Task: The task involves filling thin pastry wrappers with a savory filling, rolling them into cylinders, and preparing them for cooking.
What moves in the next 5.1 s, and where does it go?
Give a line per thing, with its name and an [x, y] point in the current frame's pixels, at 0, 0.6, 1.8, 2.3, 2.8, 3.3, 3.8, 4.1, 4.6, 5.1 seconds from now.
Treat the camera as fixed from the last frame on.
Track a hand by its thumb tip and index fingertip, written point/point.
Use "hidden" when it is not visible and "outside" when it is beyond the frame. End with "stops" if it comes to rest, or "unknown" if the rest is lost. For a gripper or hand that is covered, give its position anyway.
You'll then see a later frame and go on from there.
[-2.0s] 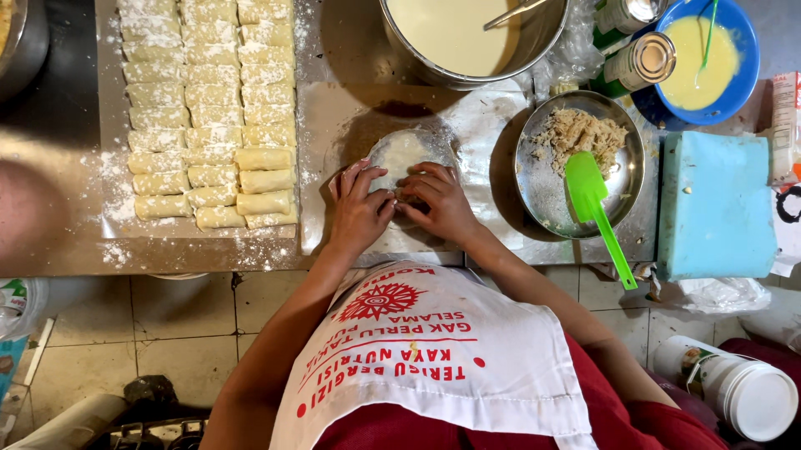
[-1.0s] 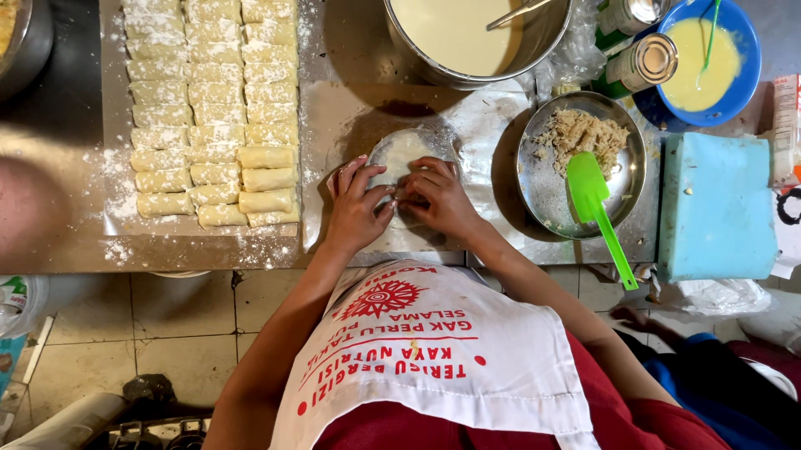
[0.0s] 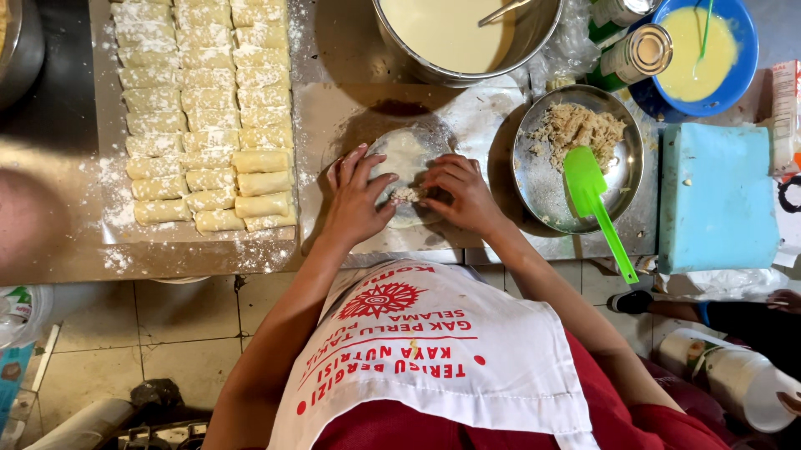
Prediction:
pinch of savory filling: hidden hidden hidden [553, 156] [532, 166] [426, 193] [412, 193] stops
left hand: [397, 202]/[395, 182] [400, 204]/[395, 188] [401, 229]/[396, 222] [378, 224]/[374, 217] [377, 223]/[372, 218] [377, 222]/[373, 216] [375, 222]/[370, 216] [374, 222]/[370, 215] [385, 229]/[379, 219] [404, 220]/[396, 214]
right hand: [419, 200]/[423, 188] [411, 204]/[411, 185] [418, 225]/[419, 217] [547, 164]/[552, 158] [519, 166]/[522, 161] [441, 196]/[438, 189] [424, 197]/[425, 190] [416, 195]/[416, 188] [421, 207]/[419, 195] [406, 223]/[410, 218]

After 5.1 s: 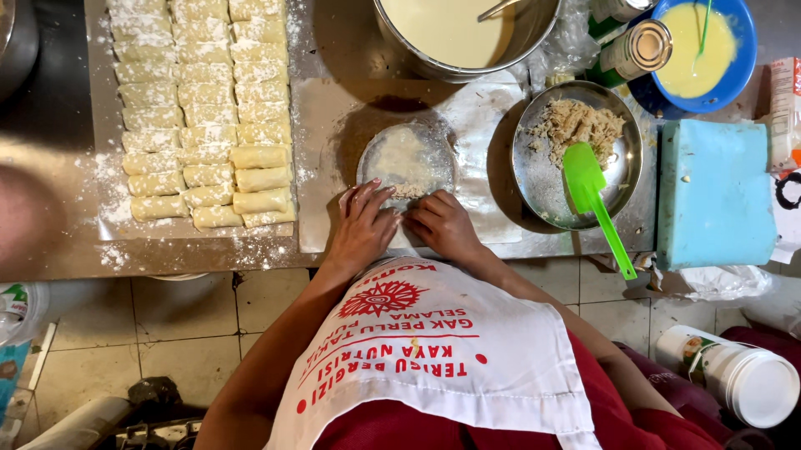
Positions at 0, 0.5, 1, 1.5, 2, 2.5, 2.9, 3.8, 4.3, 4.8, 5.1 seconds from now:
left hand: [403, 217]/[395, 211] [401, 216]/[395, 211] [399, 214]/[394, 209] [390, 177]/[387, 173] [387, 181]/[387, 175] [382, 199]/[375, 191] [366, 183]/[364, 178] [354, 192]/[355, 190] [357, 201]/[354, 190] [359, 190]/[356, 187] [356, 182]/[358, 176]
right hand: [405, 220]/[409, 215] [410, 217]/[412, 213] [419, 214]/[417, 207] [421, 174]/[422, 170] [408, 198]/[407, 187] [406, 197]/[405, 182] [405, 197]/[405, 182] [377, 198]/[380, 190] [372, 190]/[378, 189] [373, 196]/[373, 186] [372, 184]/[372, 184]

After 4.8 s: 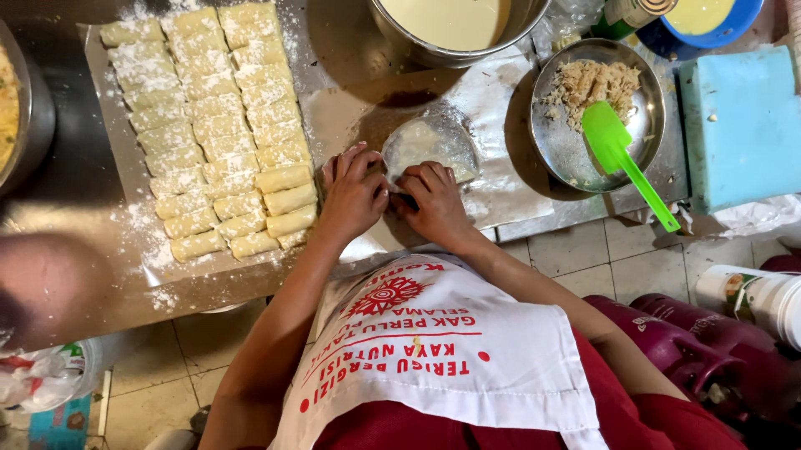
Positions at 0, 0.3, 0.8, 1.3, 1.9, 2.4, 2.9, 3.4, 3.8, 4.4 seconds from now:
pastry wrapper made into a filled roll: [427, 150] [428, 150] [433, 149] [440, 156] [441, 155] [440, 152] [442, 150] [442, 162] [436, 162] [430, 156]
left hand: [385, 193]/[381, 190] [381, 185]/[380, 179] [399, 146]/[400, 148] [420, 144]/[421, 138] [408, 117]/[410, 113] [415, 155]/[420, 152] [438, 179]/[438, 174] [473, 140]/[474, 145] [447, 149]/[449, 146] [410, 152]/[420, 147]
right hand: [400, 196]/[400, 186] [398, 184]/[398, 184] [414, 182]/[419, 183] [442, 185]/[447, 187] [444, 185]/[451, 185] [460, 180]/[460, 173] [473, 176]/[483, 175] [475, 176]/[481, 173] [450, 187]/[451, 181] [433, 200]/[432, 195]

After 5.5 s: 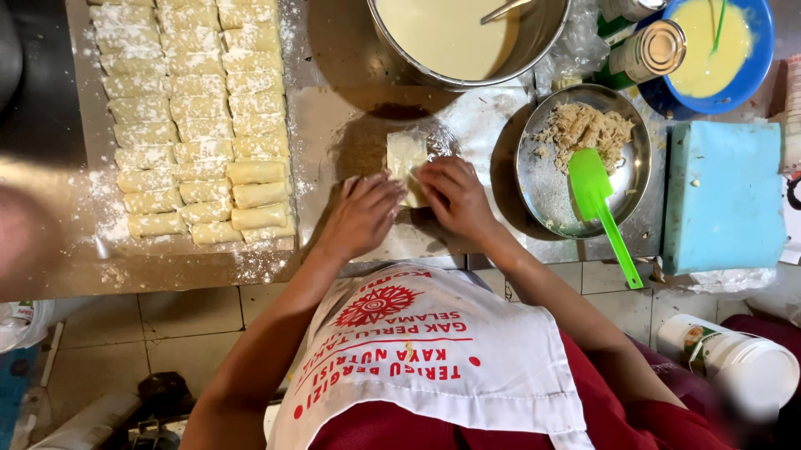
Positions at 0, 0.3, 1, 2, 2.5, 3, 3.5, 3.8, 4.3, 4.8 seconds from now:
pastry wrapper made into a filled roll: [407, 169] [408, 168] [406, 168] [405, 160] stops
left hand: [395, 206]/[402, 193] [402, 218]/[402, 203] [402, 200]/[402, 184] [392, 175]/[393, 164] [396, 191]/[395, 182] [400, 184]/[398, 168] [394, 171]/[394, 161] [389, 152]/[389, 143] [400, 170]/[399, 144] [399, 166]/[399, 150]
right hand: [422, 187]/[417, 177] [412, 215]/[413, 196] [414, 204]/[413, 186] [418, 174]/[416, 162] [411, 190]/[408, 178] [415, 182]/[412, 167] [422, 171]/[421, 153] [425, 147]/[426, 139] [415, 163]/[413, 136] [414, 167]/[413, 147]

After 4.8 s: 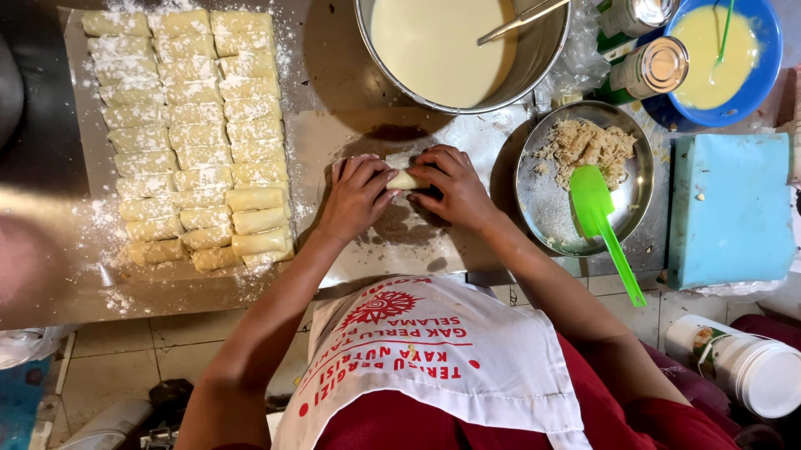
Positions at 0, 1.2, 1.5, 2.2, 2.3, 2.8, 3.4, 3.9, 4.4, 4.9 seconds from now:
pastry wrapper made into a filled roll: [404, 180] [403, 157] [405, 161] [309, 212] [272, 194] [238, 180] [239, 183] [239, 191] hidden hidden
left hand: [396, 189]/[395, 173] [391, 172]/[391, 150] [385, 175]/[388, 152] [288, 229]/[274, 206] [254, 208]/[236, 184] [213, 187]/[213, 173] [214, 185]/[217, 176] [219, 322]/[214, 315] outside outside
right hand: [411, 190]/[409, 171] [413, 167]/[411, 144] [413, 171]/[415, 145] [329, 229]/[328, 189] [291, 210]/[290, 172] [269, 185]/[261, 167] [270, 183]/[264, 166] [378, 277]/[373, 271] [377, 416]/[365, 409] outside

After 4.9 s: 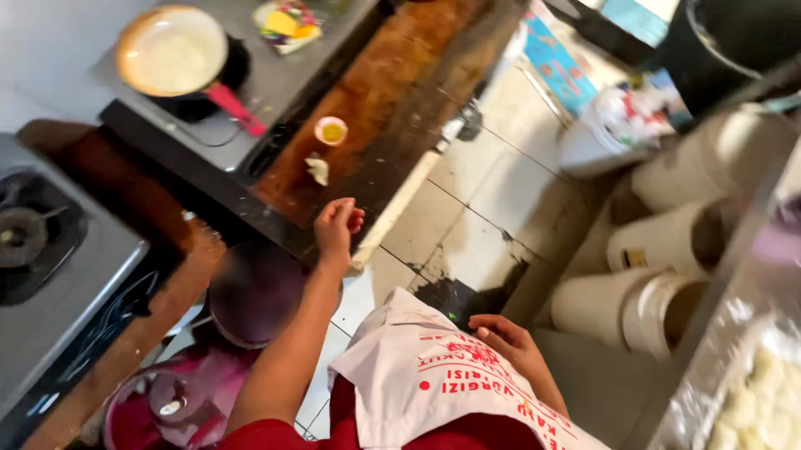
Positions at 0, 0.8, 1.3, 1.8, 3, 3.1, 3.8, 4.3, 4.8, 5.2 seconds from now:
frying pan with red handle: [173, 53] [197, 20] [664, 292] outside outside outside outside [579, 175] [230, 125] [184, 146]
thin round pastry wrapper: [174, 54] [198, 24] [638, 288] hidden outside outside outside outside hidden hidden
left hand: [350, 203]/[354, 202] [268, 100]/[272, 132] [513, 325]/[501, 323] outside outside outside outside [463, 298]/[454, 293] [295, 270]/[285, 278] [271, 274]/[265, 286]
right hand: [479, 330]/[470, 325] [447, 295]/[441, 295] [496, 351]/[496, 344] outside outside outside outside [464, 326]/[464, 320] [331, 177]/[336, 177] [309, 158]/[313, 163]

